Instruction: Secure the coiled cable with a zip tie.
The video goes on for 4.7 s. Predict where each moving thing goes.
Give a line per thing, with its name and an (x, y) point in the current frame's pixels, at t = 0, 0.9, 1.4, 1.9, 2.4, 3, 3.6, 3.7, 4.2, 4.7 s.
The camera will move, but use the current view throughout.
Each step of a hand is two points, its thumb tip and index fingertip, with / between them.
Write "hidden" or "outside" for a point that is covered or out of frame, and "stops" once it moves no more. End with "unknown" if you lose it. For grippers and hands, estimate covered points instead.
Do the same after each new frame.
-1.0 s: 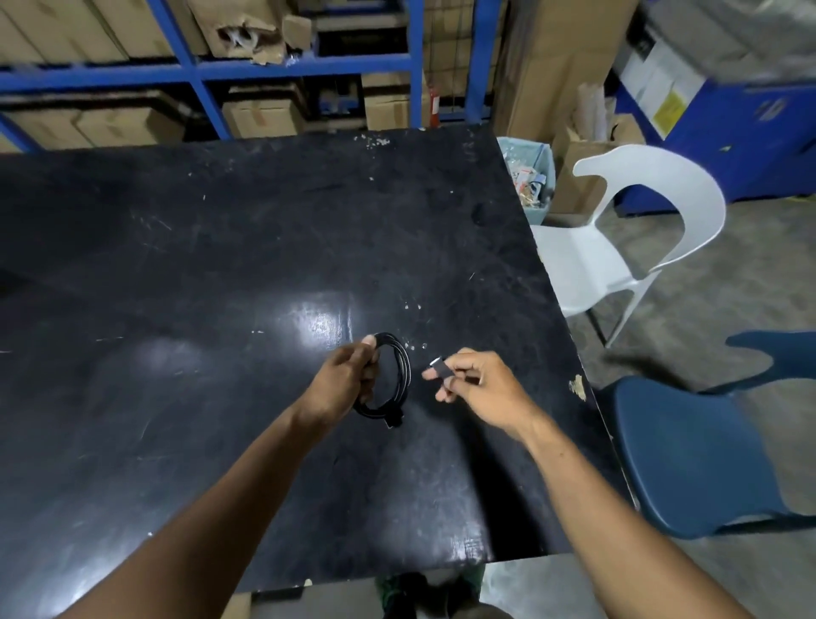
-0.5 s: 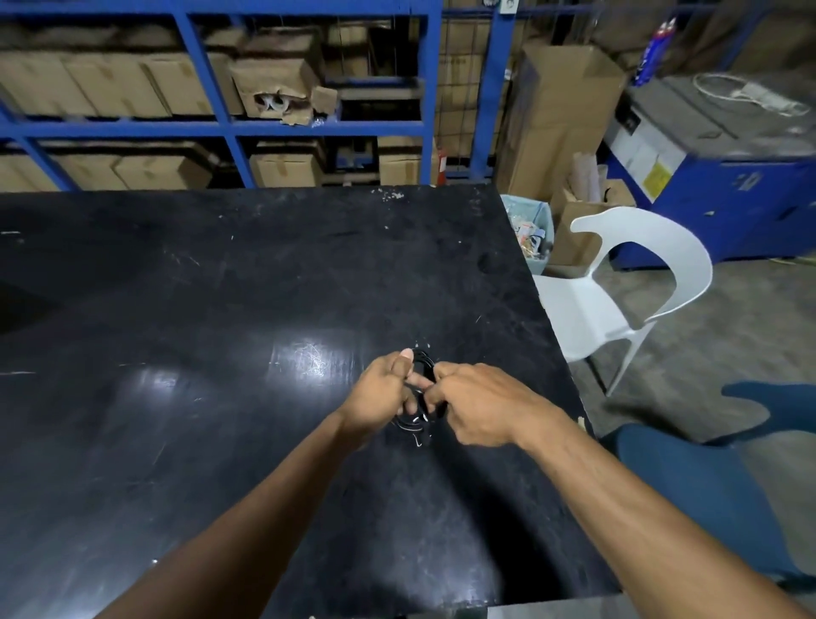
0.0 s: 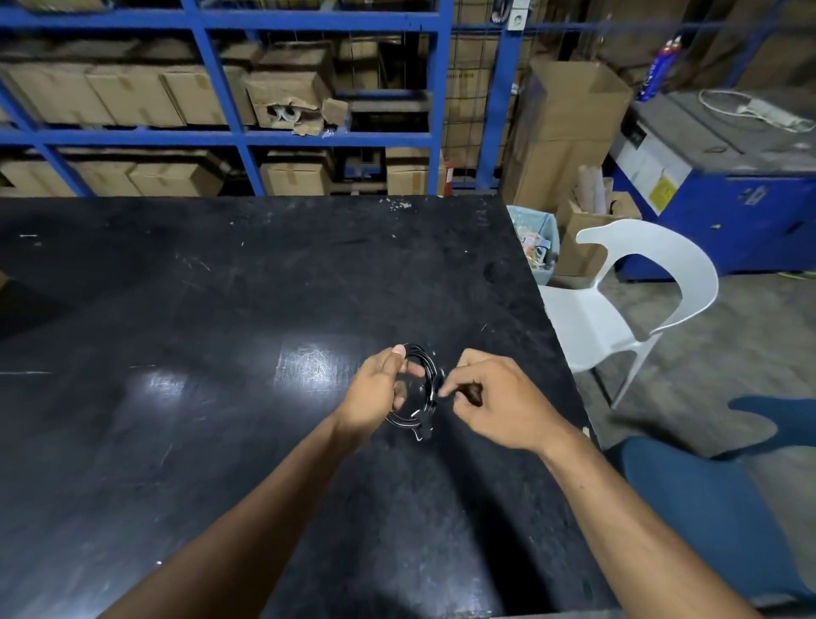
coiled black cable: (414, 388) (422, 367) (432, 363) (446, 355) (452, 368) (446, 405) (443, 404) (445, 408) (446, 368) (438, 386)
short black tie strap: hidden (444, 374) (442, 380) (439, 322) (450, 323) (465, 366) (459, 364) (465, 367) (484, 334) hidden
left hand: (400, 347)/(411, 368) (406, 331)/(420, 359) (427, 337)/(416, 367) (439, 337)/(433, 369) (449, 335)/(445, 364) (456, 374)/(444, 400) (457, 371)/(447, 396) (458, 375)/(450, 400) (426, 384)/(419, 362) (420, 387)/(404, 378)
right hand: (458, 397)/(438, 400) (462, 377)/(452, 374) (463, 379)/(453, 380) (455, 374)/(452, 359) (468, 369)/(463, 357) (466, 371)/(466, 358) (460, 372)/(462, 357) (461, 376)/(473, 350) (480, 345)/(487, 329) (458, 385)/(467, 374)

